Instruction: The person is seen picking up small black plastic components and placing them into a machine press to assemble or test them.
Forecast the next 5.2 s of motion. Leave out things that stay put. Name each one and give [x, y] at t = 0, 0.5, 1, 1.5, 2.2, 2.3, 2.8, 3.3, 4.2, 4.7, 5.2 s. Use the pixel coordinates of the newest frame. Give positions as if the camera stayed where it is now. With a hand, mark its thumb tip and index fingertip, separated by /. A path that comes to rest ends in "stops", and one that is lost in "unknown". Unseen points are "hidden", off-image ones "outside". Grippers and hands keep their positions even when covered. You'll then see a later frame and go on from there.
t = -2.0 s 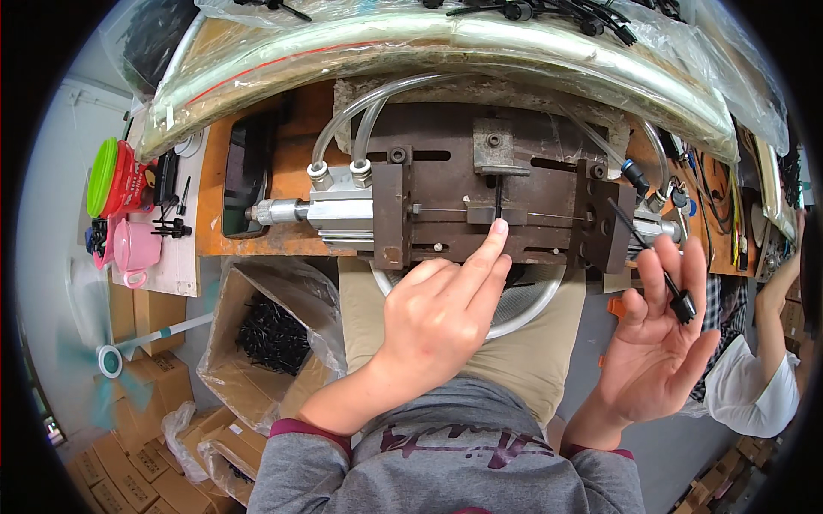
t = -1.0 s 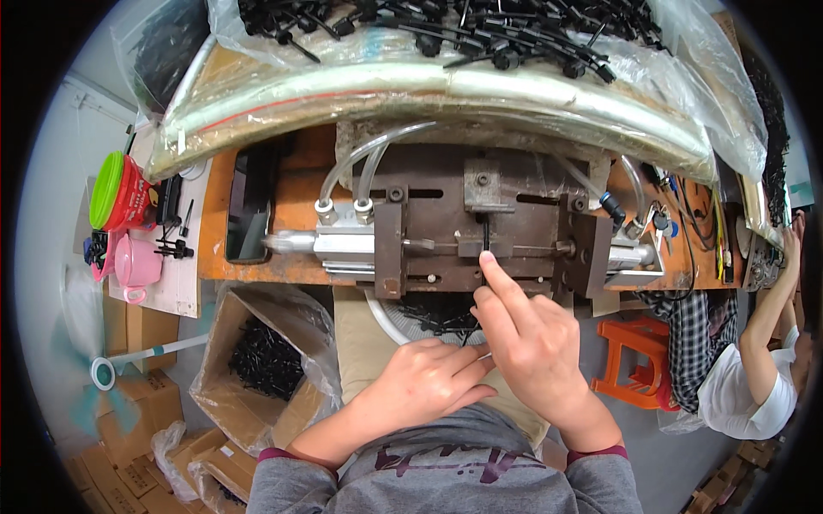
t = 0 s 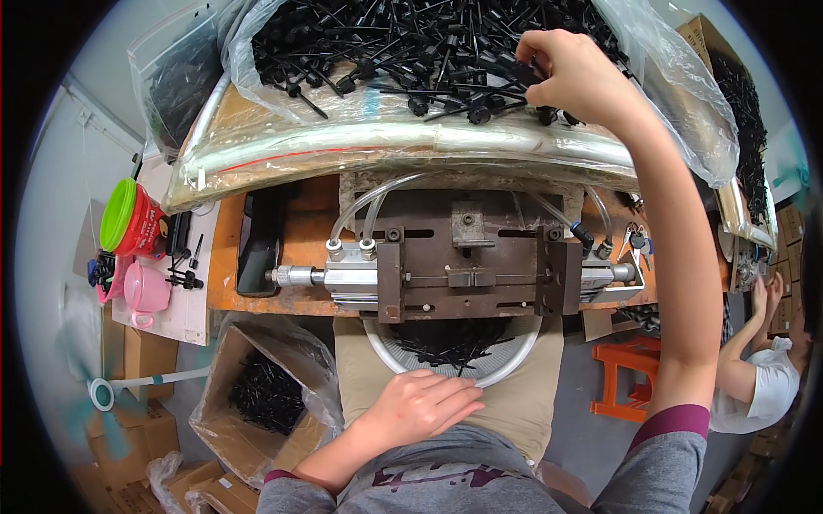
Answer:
bunch of black plastic stems: [534, 77] [617, 105] [581, 250] [580, 319] [536, 319] [542, 318] [543, 320] [553, 307] hidden hidden hidden
black plastic stem with knob: hidden hidden [484, 332] [473, 281] [469, 302] hidden hidden hidden hidden hidden hidden
black plastic stem with knob: hidden hidden hidden hidden [486, 324] [470, 288] [475, 281] hidden hidden hidden hidden
black plastic stem with knob: hidden hidden hidden hidden hidden hidden hidden [479, 307] [476, 303] [469, 373] hidden
black plastic stem with knob: hidden hidden hidden hidden hidden hidden hidden hidden [509, 299] [475, 281] hidden
left hand: [476, 405]/[474, 394] [470, 377]/[467, 346] [476, 383]/[478, 347] [469, 337]/[474, 316] [480, 380]/[484, 347] [465, 353]/[473, 329] [469, 341]/[474, 317] [480, 362]/[482, 333] [463, 374]/[467, 352] [457, 408]/[463, 388] [469, 415]/[479, 378]
right hand: [537, 91]/[532, 63] [606, 101]/[594, 97] [579, 244]/[567, 237] [547, 302]/[562, 286] [530, 316]/[529, 294] [542, 311]/[537, 289] [532, 317]/[532, 296] [534, 318]/[530, 295] [501, 345]/[507, 325] [480, 340]/[480, 323] [526, 133]/[517, 102]

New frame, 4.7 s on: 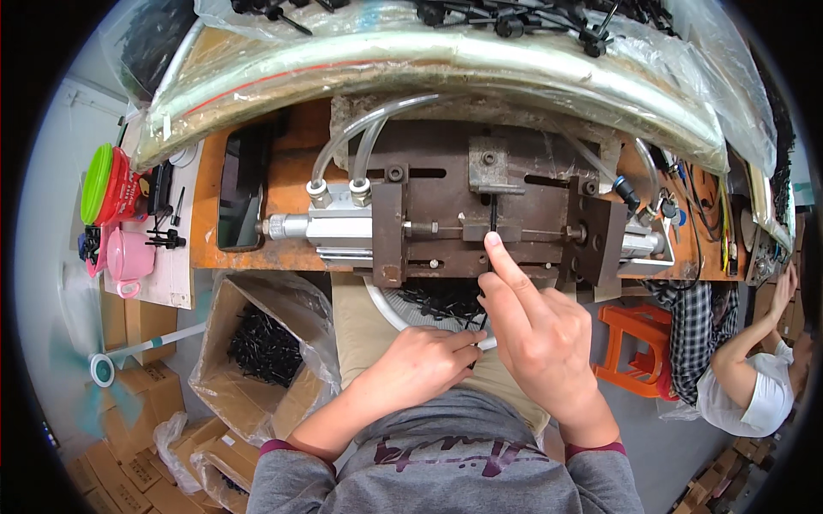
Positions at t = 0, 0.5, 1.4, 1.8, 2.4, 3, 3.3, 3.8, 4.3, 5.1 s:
bunch of black plastic stems: hidden hidden outside hidden [596, 261] [632, 269] [621, 279] [606, 285] [637, 295] [567, 309]
black plastic stem with knob: hidden hidden hidden hidden [526, 334] [492, 236] [491, 233] [491, 264] hidden hidden
black plastic stem with knob: hidden hidden hidden hidden hidden hidden hidden [537, 321] [493, 241] [488, 275]
left hand: [462, 376]/[471, 354] [476, 385]/[490, 345] [477, 389]/[489, 353] [489, 383]/[504, 344] [482, 376]/[493, 333] [478, 301]/[488, 280] [474, 304]/[487, 279] [503, 371]/[508, 307] [477, 310]/[486, 287] [521, 374]/[530, 338]
right hand: [495, 305]/[497, 286] [575, 59]/[565, 19] outside unknown

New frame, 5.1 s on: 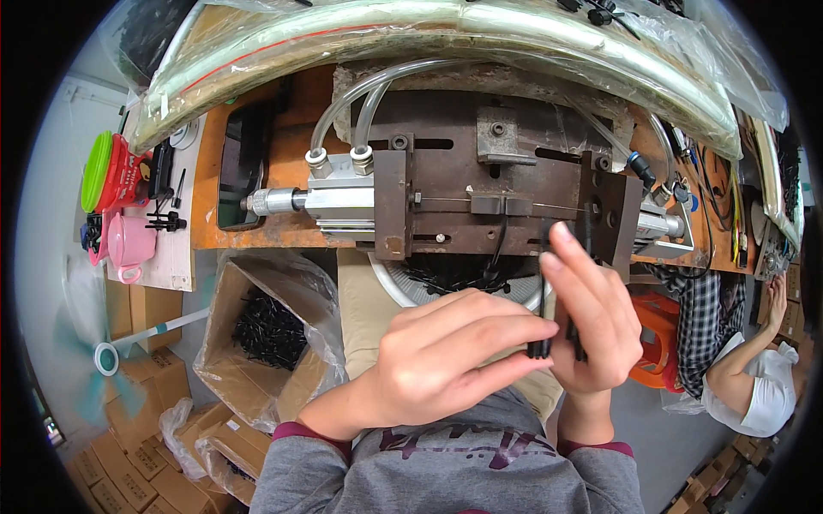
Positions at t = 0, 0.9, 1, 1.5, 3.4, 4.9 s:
bunch of black plastic stems: [580, 289] [617, 294] [615, 294] [579, 292] hidden hidden
black plastic stem with knob: [541, 296] [503, 209] [503, 209] [499, 220] hidden hidden
black plastic stem with knob: hidden hidden hidden hidden [491, 242] [532, 323]
left hand: [531, 357]/[542, 318] [488, 279]/[501, 256] [488, 279]/[501, 257] [540, 342]/[537, 307] [468, 320]/[474, 294] [472, 402]/[498, 378]
right hand: [552, 292]/[555, 252] [593, 278]/[609, 251] [589, 283]/[600, 250] [555, 299]/[555, 250] [507, 287]/[507, 264] [578, 270]/[541, 280]

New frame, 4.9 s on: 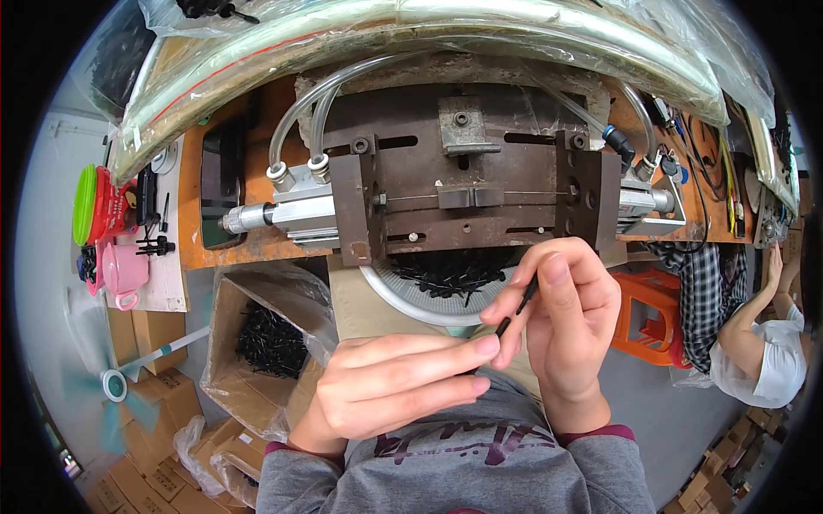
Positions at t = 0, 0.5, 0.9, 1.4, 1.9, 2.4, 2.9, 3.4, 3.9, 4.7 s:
black plastic stem with knob: [511, 317] [512, 321] [512, 325] [510, 324] [503, 312] [528, 319] [501, 263] [477, 205] [477, 204] [357, 225]
black plastic stem with knob: hidden hidden hidden hidden hidden hidden hidden hidden outside [513, 227]
left hand: [459, 402]/[480, 377] [472, 394]/[483, 373] [465, 395]/[478, 374] [468, 395]/[478, 373] [464, 385]/[479, 363] [480, 382]/[490, 362] [473, 351]/[480, 320] [473, 275]/[478, 250] [472, 272]/[476, 250] [325, 309]/[301, 248]
right hand: [554, 259]/[516, 271] [553, 266]/[517, 273] [556, 278]/[523, 273] [540, 291]/[510, 285] [515, 293]/[500, 274] [512, 309]/[530, 288] [522, 227]/[532, 182] outside outside [515, 287]/[514, 246]

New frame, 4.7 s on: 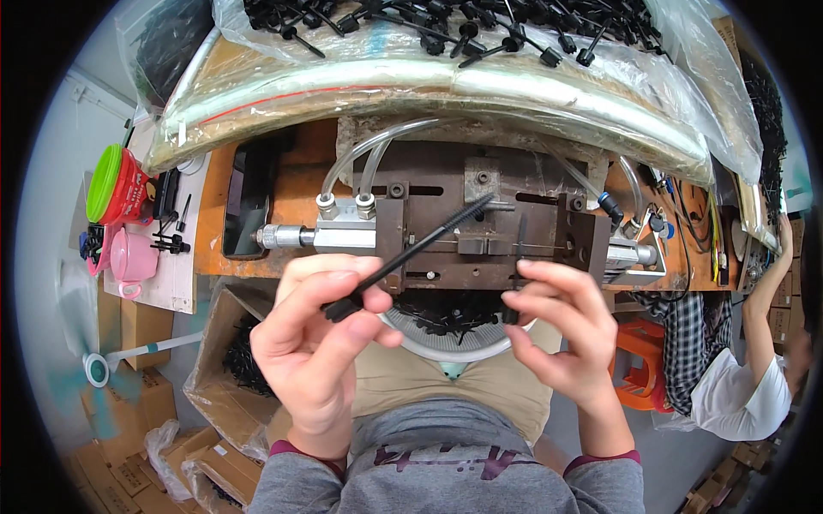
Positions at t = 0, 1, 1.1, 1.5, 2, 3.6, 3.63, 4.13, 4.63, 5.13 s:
black plastic stem with knob: [405, 257] [456, 283] [456, 279] [479, 260] [488, 249] hidden hidden hidden hidden hidden
black plastic stem with knob: [517, 272] [487, 250] [486, 250] hidden hidden hidden hidden hidden hidden hidden
bunch of black plastic stems: hidden hidden hidden [519, 43] [537, 57] [495, 326] [496, 328] [518, 370] [592, 328] [628, 328]
black plastic stem with knob: hidden hidden hidden hidden hidden hidden hidden [490, 362] [477, 271] [487, 250]
black plastic stem with knob: hidden hidden hidden hidden hidden hidden hidden hidden [539, 315] [581, 317]
left hand: [367, 323]/[357, 269] [464, 362]/[452, 328] [462, 356]/[454, 320] [476, 324]/[479, 302] [479, 308]/[482, 291] [503, 348]/[502, 292] [505, 352]/[502, 296] [493, 408]/[502, 344] [482, 343]/[479, 311] [479, 311]/[482, 288]
right hand: [514, 324]/[518, 288] [497, 321]/[488, 289] [500, 299]/[497, 264] [505, 52]/[510, 26] [547, 67]/[533, 38] [515, 343]/[511, 299] [513, 348]/[511, 304] [519, 381]/[516, 343] [599, 365]/[594, 311] [637, 365]/[633, 306]

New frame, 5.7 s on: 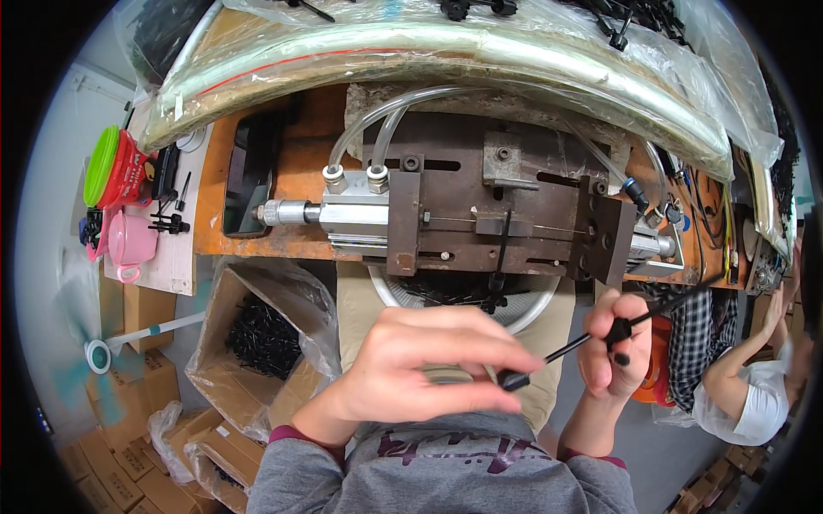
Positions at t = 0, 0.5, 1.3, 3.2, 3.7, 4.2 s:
bunch of black plastic stems: [624, 328] [621, 281] [563, 348] hidden hidden hidden
black plastic stem with knob: [550, 357] [505, 236] hidden hidden hidden hidden
black plastic stem with knob: hidden hidden [541, 276] [522, 250] [527, 260] [513, 244]
left hand: [509, 409]/[525, 357] [492, 300]/[499, 280] [510, 341]/[530, 308] [503, 323]/[507, 299] [511, 317]/[512, 300] [501, 307]/[499, 288]
right hand: [625, 351]/[610, 292] [603, 312]/[591, 260] [536, 339]/[550, 303] unknown

